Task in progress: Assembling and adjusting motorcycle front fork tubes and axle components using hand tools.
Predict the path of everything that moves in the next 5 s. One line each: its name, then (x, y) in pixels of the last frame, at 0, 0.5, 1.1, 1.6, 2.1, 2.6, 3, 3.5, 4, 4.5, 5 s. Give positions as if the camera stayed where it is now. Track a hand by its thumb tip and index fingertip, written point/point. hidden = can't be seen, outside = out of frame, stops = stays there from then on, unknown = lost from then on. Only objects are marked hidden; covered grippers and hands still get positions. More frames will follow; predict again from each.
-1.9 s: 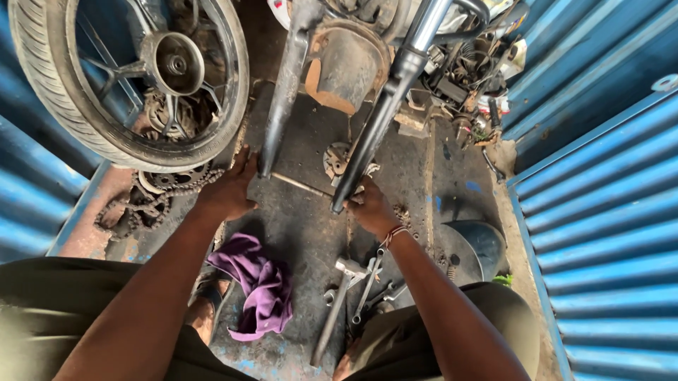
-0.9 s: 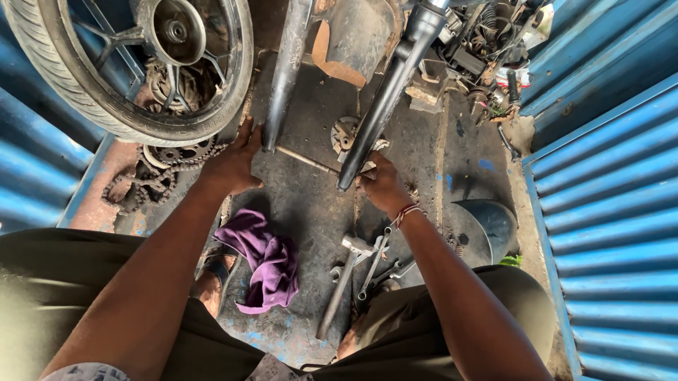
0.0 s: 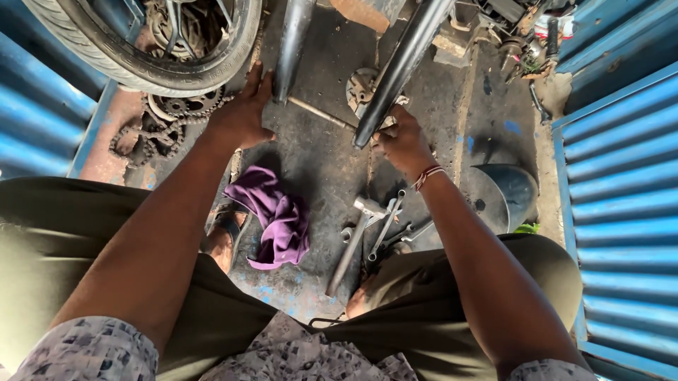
left hand: (270, 141)/(269, 69) (271, 140)/(271, 68) (272, 139)/(271, 68) (272, 139)/(271, 68) (271, 140)/(270, 69) (271, 143)/(269, 68) (270, 143)/(269, 68) (261, 107)/(273, 87) (271, 114)/(281, 111) (286, 129)/(288, 124) (282, 126)/(278, 134)

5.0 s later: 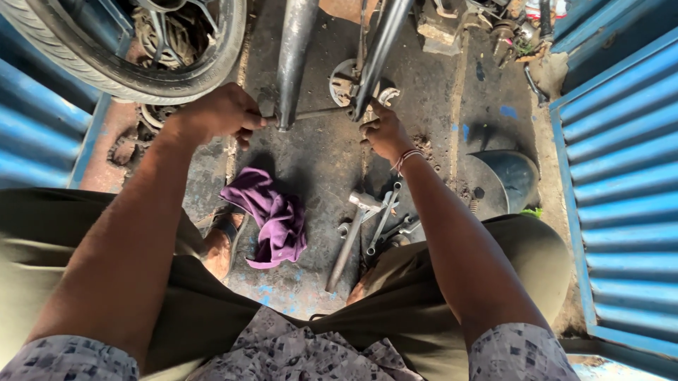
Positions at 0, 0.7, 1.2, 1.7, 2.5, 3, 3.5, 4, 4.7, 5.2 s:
long steel axle bolt: (307, 115) (308, 113) (274, 127) (239, 129) (228, 129) (227, 131) (218, 138) (191, 176) (296, 193) (383, 179)
motorcycle front fork assembly: (379, 49) (384, 47) (385, 58) (369, 58) (399, 1) outside (411, 5) (410, 2) outside outside
left hand: (265, 122)/(262, 130) (259, 129)/(257, 121) (229, 140)/(225, 139) (189, 147)/(172, 161) (192, 157)/(195, 146) (187, 154)/(191, 141) (168, 157)/(178, 145) (147, 174)/(151, 169) (262, 172)/(261, 136) (262, 196)/(260, 170)
right hand: (367, 132)/(370, 95) (361, 120)/(359, 108) (356, 120)/(358, 113) (353, 134)/(359, 121) (292, 142)/(304, 127) (284, 126)/(297, 124) (280, 130)/(296, 129) (279, 149)/(301, 152) (312, 198)/(318, 192) (389, 180)/(393, 180)

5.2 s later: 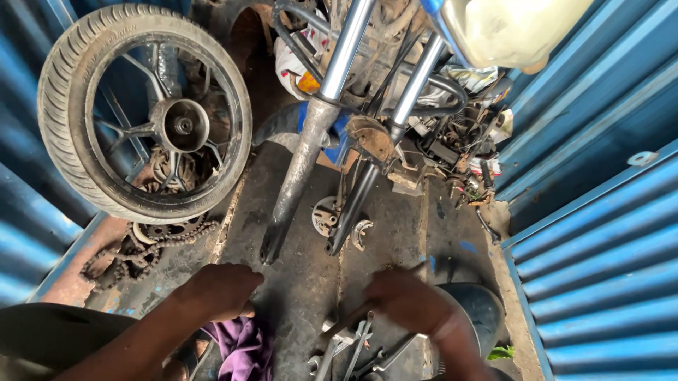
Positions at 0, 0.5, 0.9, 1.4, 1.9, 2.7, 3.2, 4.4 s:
long steel axle bolt: (366, 305) (495, 270) (467, 274) (462, 267) (458, 265) (452, 258) (458, 255) (457, 263)
left hand: (251, 316)/(252, 289) (245, 322)/(247, 295) (249, 330)/(251, 300) (247, 329)/(248, 297) (246, 325)/(253, 291) outside (212, 369)/(213, 331) (194, 244)/(175, 158)
right hand: (371, 307)/(375, 306) (496, 282)/(498, 277) (462, 285)/(458, 282) (456, 282)/(458, 280) (453, 281)/(454, 279) (451, 272)/(448, 270) (454, 272)/(453, 269) (455, 276)/(452, 273)

